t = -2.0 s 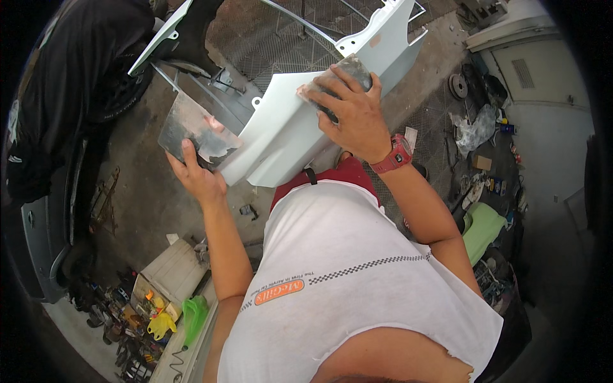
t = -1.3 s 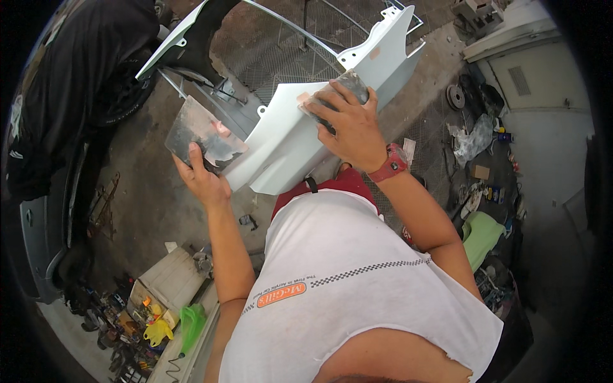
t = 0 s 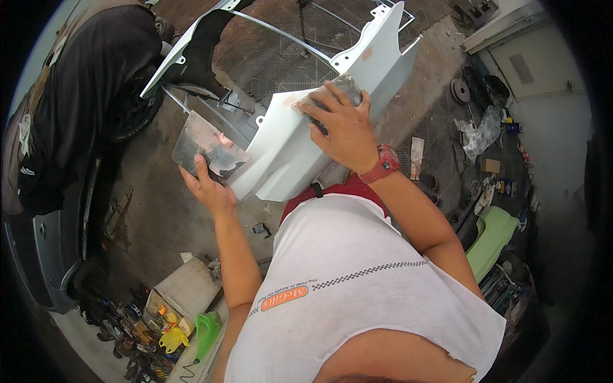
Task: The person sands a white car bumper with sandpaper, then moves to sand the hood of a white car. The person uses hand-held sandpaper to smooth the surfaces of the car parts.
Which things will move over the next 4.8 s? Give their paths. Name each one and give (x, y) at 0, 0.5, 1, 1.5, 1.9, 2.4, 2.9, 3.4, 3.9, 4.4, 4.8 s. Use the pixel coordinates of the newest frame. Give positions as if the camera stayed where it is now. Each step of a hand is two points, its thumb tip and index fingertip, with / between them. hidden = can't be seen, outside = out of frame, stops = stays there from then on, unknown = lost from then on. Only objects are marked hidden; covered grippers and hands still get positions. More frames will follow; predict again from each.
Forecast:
metal scraper with pink putty: (210, 147) (206, 147) (198, 153) (233, 145) (292, 121) (192, 143) (156, 169) (162, 161) (161, 166) (158, 176) (155, 183)
dark metal putty spreader: (329, 101) (328, 104) (348, 109) (359, 143) (376, 136) (369, 145) (387, 149) (391, 126) (402, 101) (405, 76) (404, 70)
left hand: (197, 156)/(186, 145) (196, 155)/(184, 145) (189, 157)/(178, 145) (222, 150)/(210, 132) (284, 120)/(266, 106) (187, 145)/(177, 135) (153, 173)/(157, 167) (159, 164)/(163, 160) (158, 168)/(163, 165) (154, 179)/(159, 175) (151, 189)/(156, 184)
right hand: (319, 126)/(306, 108) (316, 130)/(304, 113) (334, 133)/(326, 114) (355, 163)/(349, 138) (363, 162)/(357, 142) (364, 161)/(359, 142) (408, 144)/(387, 137) (391, 132)/(387, 118) (390, 111)/(394, 95) (398, 88)/(397, 75) (398, 84)/(395, 70)

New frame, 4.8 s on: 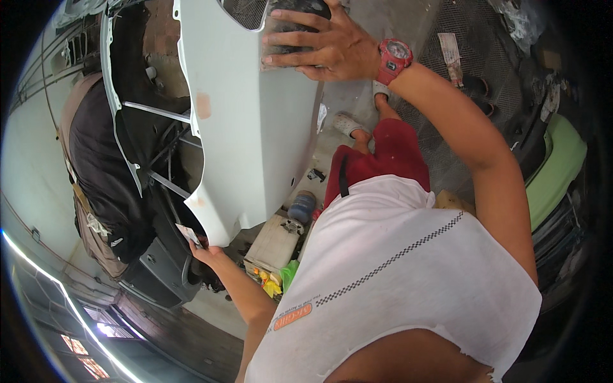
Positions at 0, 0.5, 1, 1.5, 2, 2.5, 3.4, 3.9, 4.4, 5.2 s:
metal scraper with pink putty: (189, 235) (192, 236) (193, 235) (193, 235) (193, 235) (193, 235) (193, 235) (192, 234) (184, 230) (191, 250)
dark metal putty spreader: (296, 34) (292, 27) (294, 28) (297, 26) (299, 32) (309, 28) (308, 66) (316, 23) (408, 91) (379, 189)
left hand: (188, 240)/(189, 235) (192, 240)/(192, 233) (192, 240)/(193, 233) (192, 240)/(194, 235) (192, 240)/(194, 234) (192, 240)/(194, 235) (193, 240)/(194, 233) (191, 239)/(193, 232) (184, 236)/(186, 230) (196, 257)/(185, 244)
right hand: (302, 65)/(272, 61) (301, 69)/(272, 69) (302, 65)/(273, 67) (306, 61)/(277, 66) (306, 69)/(278, 72) (308, 67)/(284, 50) (303, 102)/(280, 84) (302, 52)/(280, 26) (401, 97)/(408, 75) (379, 199)/(377, 182)

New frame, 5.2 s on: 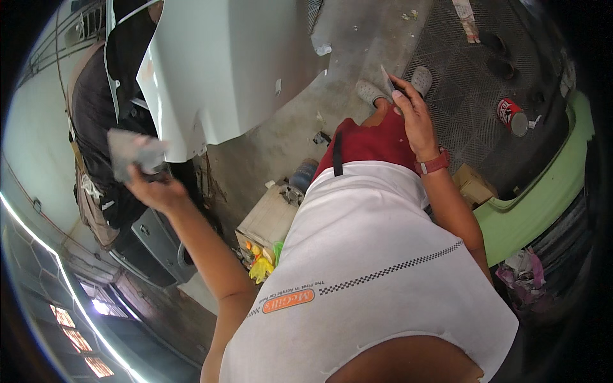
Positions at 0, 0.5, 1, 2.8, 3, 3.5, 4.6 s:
metal scraper with pink putty: (138, 156) (296, 134) (292, 141) (185, 171) (181, 170) (181, 164) (181, 161)
dark metal putty spreader: (391, 84) (372, 110) (360, 134) (209, 60) (209, 55) (196, 46) (202, 53)
left hand: (140, 164)/(134, 150) (280, 136)/(275, 127) (277, 146)/(270, 139) (181, 182)/(180, 167) (175, 180)/(174, 161) (175, 175)/(174, 157) (174, 172)/(174, 154)
right hand: (391, 95)/(387, 78) (372, 145)/(352, 123) (373, 176)/(343, 158) (227, 91)/(200, 90) (223, 82)/(196, 83) (215, 74)/(185, 78) (218, 80)/(192, 83)

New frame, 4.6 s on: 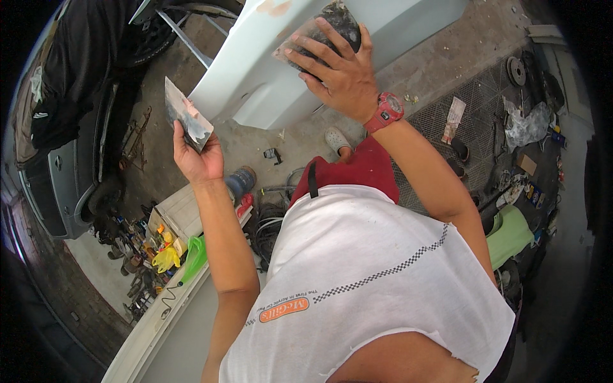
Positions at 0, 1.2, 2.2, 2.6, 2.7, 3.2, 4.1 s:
metal scraper with pink putty: (188, 117) (188, 118) (231, 159) (331, 183) (353, 193) (384, 169) (196, 132)
dark metal putty spreader: (320, 41) (315, 38) (361, 50) (396, 169) (403, 182) (438, 210) (415, 71)
left hand: (174, 125)/(182, 104) (175, 125)/(182, 105) (216, 165)/(220, 148) (319, 180)/(319, 164) (339, 183)/(337, 165) (376, 181)/(354, 155) (184, 144)/(184, 131)
right hand: (306, 73)/(287, 56) (300, 70)/(283, 52) (353, 62)/(365, 35) (407, 162)/(398, 145) (414, 175)/(403, 156) (449, 207)/(440, 194) (434, 60)/(407, 41)

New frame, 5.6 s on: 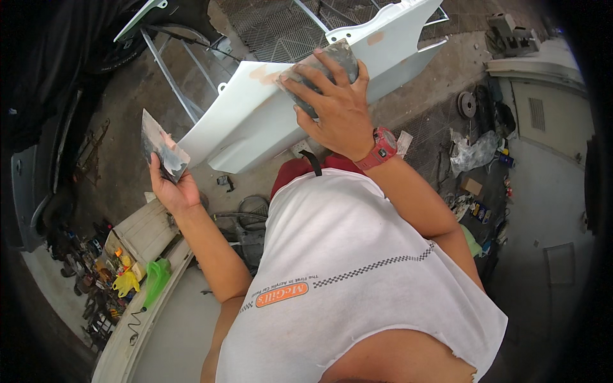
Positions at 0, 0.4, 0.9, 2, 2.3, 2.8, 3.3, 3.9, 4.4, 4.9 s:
metal scraper with pink putty: (164, 148) (161, 144) (158, 145) (165, 141) (307, 134) (365, 156) (342, 216) (347, 236) (344, 234) (320, 165)
dark metal putty spreader: (320, 77) (338, 83) (322, 72) (360, 112) (379, 139) (424, 179) (394, 189) (371, 217) (368, 209) (357, 144)
left hand: (151, 156)/(156, 140) (149, 154)/(154, 137) (146, 154)/(151, 138) (153, 149)/(155, 132) (296, 133)/(282, 112) (364, 165)/(352, 149) (340, 214)/(331, 211) (344, 233)/(342, 229) (339, 231)/(339, 227) (317, 165)/(319, 162)
right hand: (305, 107)/(287, 84) (321, 109)/(308, 89) (302, 106)/(293, 86) (348, 132)/(347, 106) (373, 164)/(372, 139) (421, 213)/(419, 197) (398, 185)/(390, 185) (378, 208)/(370, 211) (377, 200)/(367, 202) (358, 139)/(353, 140)

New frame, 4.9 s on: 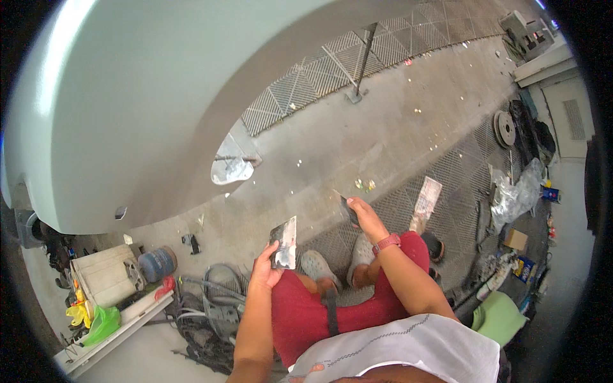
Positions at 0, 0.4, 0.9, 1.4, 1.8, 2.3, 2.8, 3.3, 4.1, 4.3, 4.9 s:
metal scraper with pink putty: (284, 243) (265, 210) (265, 206) (265, 208) (264, 209) (271, 210) (277, 207) (282, 200) (286, 195) (285, 194) (290, 190)
dark metal putty spreader: (348, 208) (332, 174) (314, 173) (311, 174) (309, 174) (314, 173) (318, 173) (326, 181) (339, 188) (339, 193) (336, 196)
left hand: (276, 242)/(284, 238) (260, 210)/(264, 202) (258, 207)/(260, 197) (258, 209)/(259, 200) (257, 210)/(259, 200) (261, 210)/(262, 200) (266, 206)/(267, 195) (271, 200)/(272, 188) (275, 193)/(277, 182) (275, 193)/(277, 182) (281, 189)/(282, 179)
right hand: (349, 200)/(343, 202) (332, 169)/(324, 166) (315, 167)/(310, 170) (311, 168)/(306, 170) (310, 169)/(305, 169) (316, 165)/(310, 166) (319, 163)/(316, 166) (323, 175)/(327, 177) (333, 187)/(338, 181) (331, 192)/(337, 185) (333, 199)/(341, 191)

